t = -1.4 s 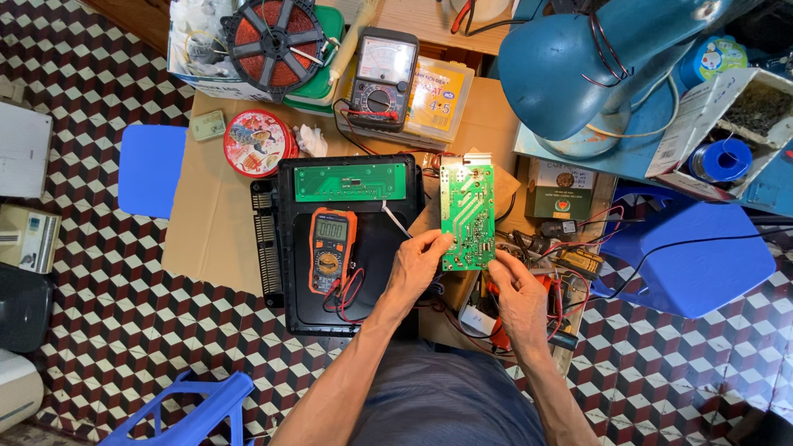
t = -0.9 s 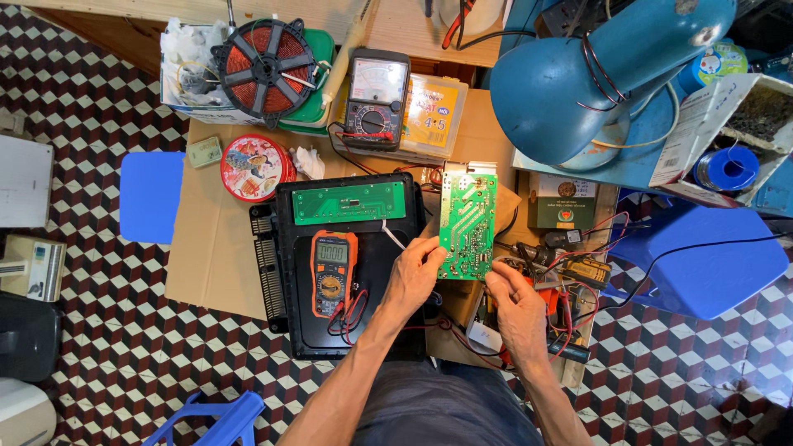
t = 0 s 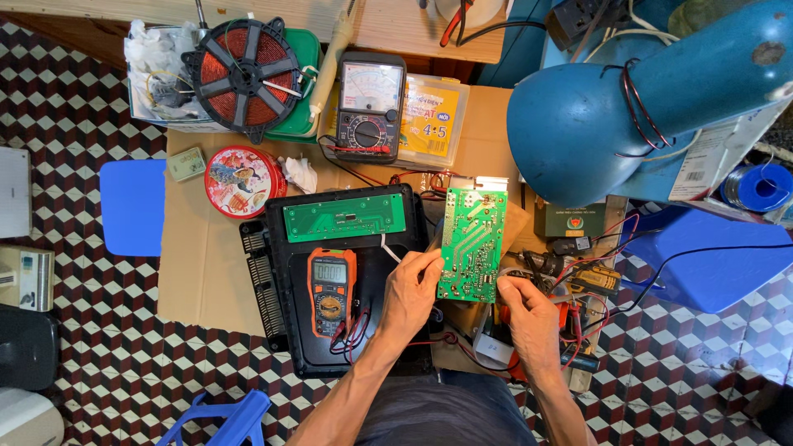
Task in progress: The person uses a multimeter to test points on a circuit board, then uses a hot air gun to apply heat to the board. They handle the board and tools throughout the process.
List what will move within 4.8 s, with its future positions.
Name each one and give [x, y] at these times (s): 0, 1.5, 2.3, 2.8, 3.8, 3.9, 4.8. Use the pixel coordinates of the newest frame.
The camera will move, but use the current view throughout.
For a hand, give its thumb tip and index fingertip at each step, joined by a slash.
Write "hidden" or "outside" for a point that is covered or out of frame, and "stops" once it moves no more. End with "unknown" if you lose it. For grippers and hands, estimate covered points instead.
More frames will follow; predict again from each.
multimeter test probes with leads: [513, 310] [513, 306] [513, 300] [557, 315] [551, 324] [549, 323] [534, 325]
right hand: [504, 283]/[495, 279] [501, 276]/[494, 274] [500, 276]/[493, 274] [570, 304]/[554, 303] [549, 325]/[535, 326] [544, 325]/[530, 326] [532, 328]/[518, 330]

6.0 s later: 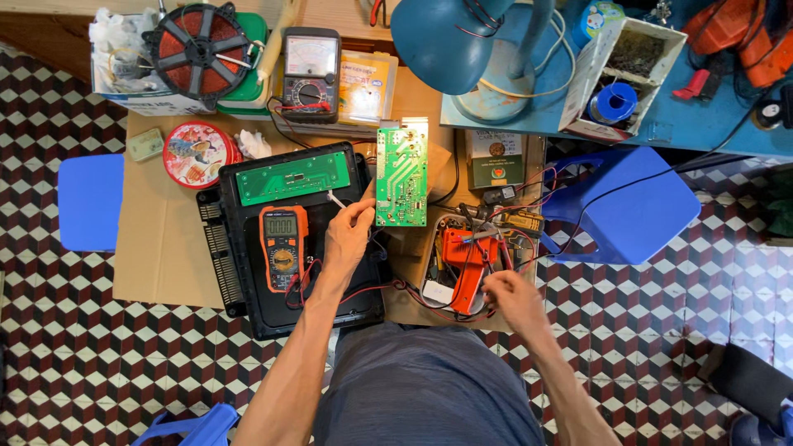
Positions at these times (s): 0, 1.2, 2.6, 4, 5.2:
multimeter test probes with leads: [491, 264] [501, 250] hidden [514, 248] [514, 248]
orange soldering gun: [716, 27] [716, 27] [705, 32] outside outside
left hand: [370, 210]/[371, 202] [475, 237]/[480, 227] [663, 43]/outside outside [752, 204]/outside
right hand: [493, 279]/[489, 282] [577, 283]/[566, 281] [734, 224]/[715, 224] outside outside

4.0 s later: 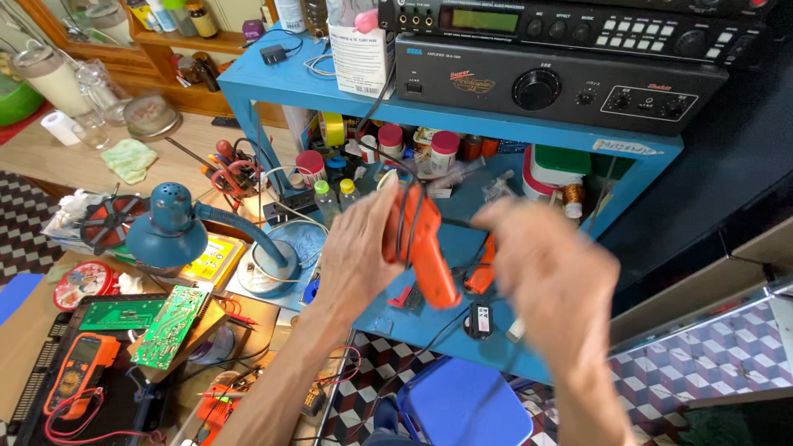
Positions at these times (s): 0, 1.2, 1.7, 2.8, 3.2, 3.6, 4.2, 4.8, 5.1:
orange soldering gun: [415, 238] [389, 400] [407, 329] [420, 263] stops
black power adapter with white label: [480, 320] [480, 320] [480, 320] [480, 320] [480, 320] [478, 318] [472, 242] [463, 242] [463, 242]
white power strip: [517, 328] [517, 328] [517, 328] [517, 328] [517, 328] [517, 328] [517, 328] [543, 325] [543, 322]
left hand: [402, 248]/[386, 173] [365, 380]/[418, 335] [392, 349]/[382, 285] [556, 360]/[554, 373] [439, 283]/[453, 282] [411, 299]/[417, 287] [431, 286]/[436, 284] [499, 325]/[497, 315] [509, 338]/[509, 326]
right hand: [510, 241]/[491, 236] outside outside outside [453, 411]/[450, 401] [466, 315]/[491, 294] [485, 257]/[504, 241] [539, 332]/[534, 331] [555, 326]/[538, 323]

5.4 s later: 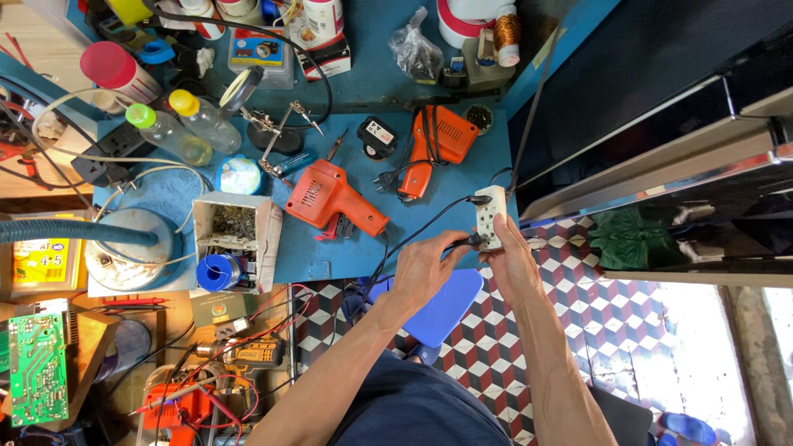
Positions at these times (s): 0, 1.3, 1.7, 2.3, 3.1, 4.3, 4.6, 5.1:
orange soldering gun: [328, 197] [328, 197] [311, 207] [314, 231] outside outside outside outside
white power strip: [491, 217] [493, 212] [474, 230] stops
left hand: [467, 250]/[465, 236] [470, 247]/[471, 224] [363, 312]/[357, 289] [329, 337]/[326, 315] outside outside outside outside
right hand: [503, 217]/[483, 215] [488, 219]/[498, 203] [350, 228]/[359, 189] [367, 253]/[364, 208] outside outside outside outside

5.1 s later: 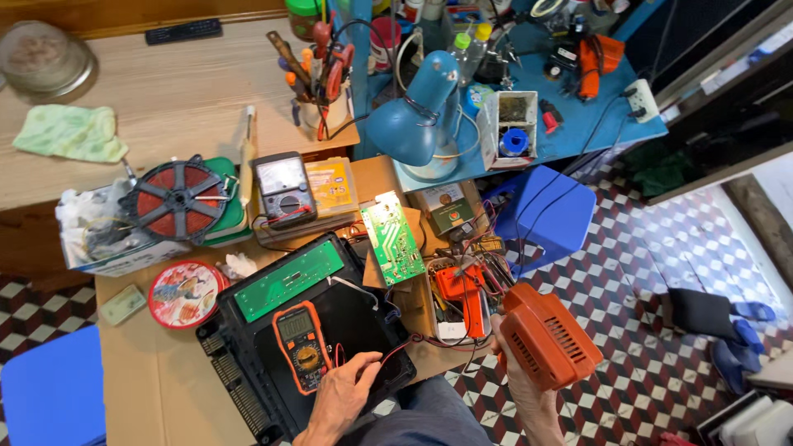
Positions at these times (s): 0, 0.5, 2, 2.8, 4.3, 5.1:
green circuit board with heatsink: [393, 240] [393, 240] [391, 253] [392, 252] [396, 253] [386, 260]
orange soldering gun: [545, 336] [579, 217] [555, 122] [559, 122] [559, 232] [484, 307]
left hand: [374, 367]/[376, 356] [365, 320]/[363, 306] [384, 296]/[362, 280] [385, 297]/[364, 279] [382, 285]/[380, 283] [378, 288]/[380, 288]
right hand: [495, 336]/[495, 346] [537, 222]/[541, 234] [526, 144]/[529, 150] [530, 144]/[534, 147] [526, 243]/[529, 240] [455, 324]/[454, 316]

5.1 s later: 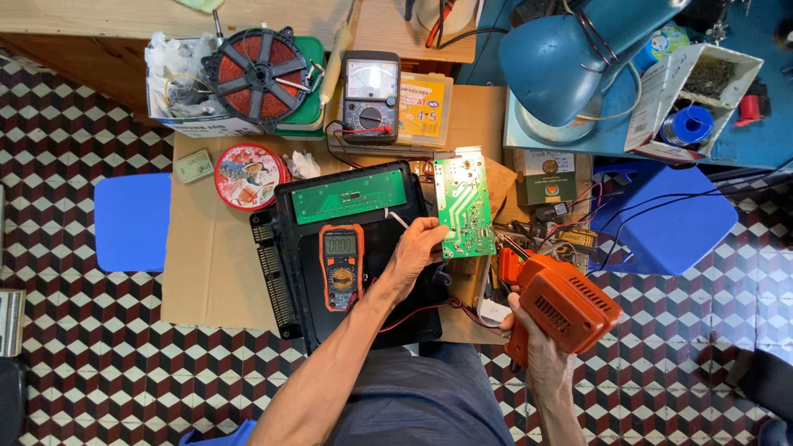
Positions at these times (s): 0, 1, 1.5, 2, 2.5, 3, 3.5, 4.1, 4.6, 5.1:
green circuit board with heatsink: [465, 204] [484, 201] [500, 191] [508, 168] [503, 165] [499, 172] [498, 184] [484, 197] [474, 196] [460, 200]
orange soldering gun: [564, 306] [565, 304] [588, 313] [607, 301] [604, 289] [602, 285] [585, 290] [573, 294] [580, 306] [577, 311]
left hand: [442, 229]/[445, 227] [470, 239]/[476, 224] [485, 230]/[490, 214] [496, 204]/[498, 187] [494, 202]/[493, 184] [488, 204]/[487, 190] [484, 212]/[490, 205] [476, 250]/[466, 218] [477, 255]/[466, 215] [441, 222]/[459, 221]
right hand: [516, 303]/[518, 292] [519, 301]/[521, 288] [539, 303]/[541, 287] [557, 291]/[555, 276] [554, 282]/[552, 269] [552, 279]/[552, 265] [538, 287]/[538, 271] [527, 293]/[527, 283] [532, 303]/[533, 288] [531, 309]/[531, 294]

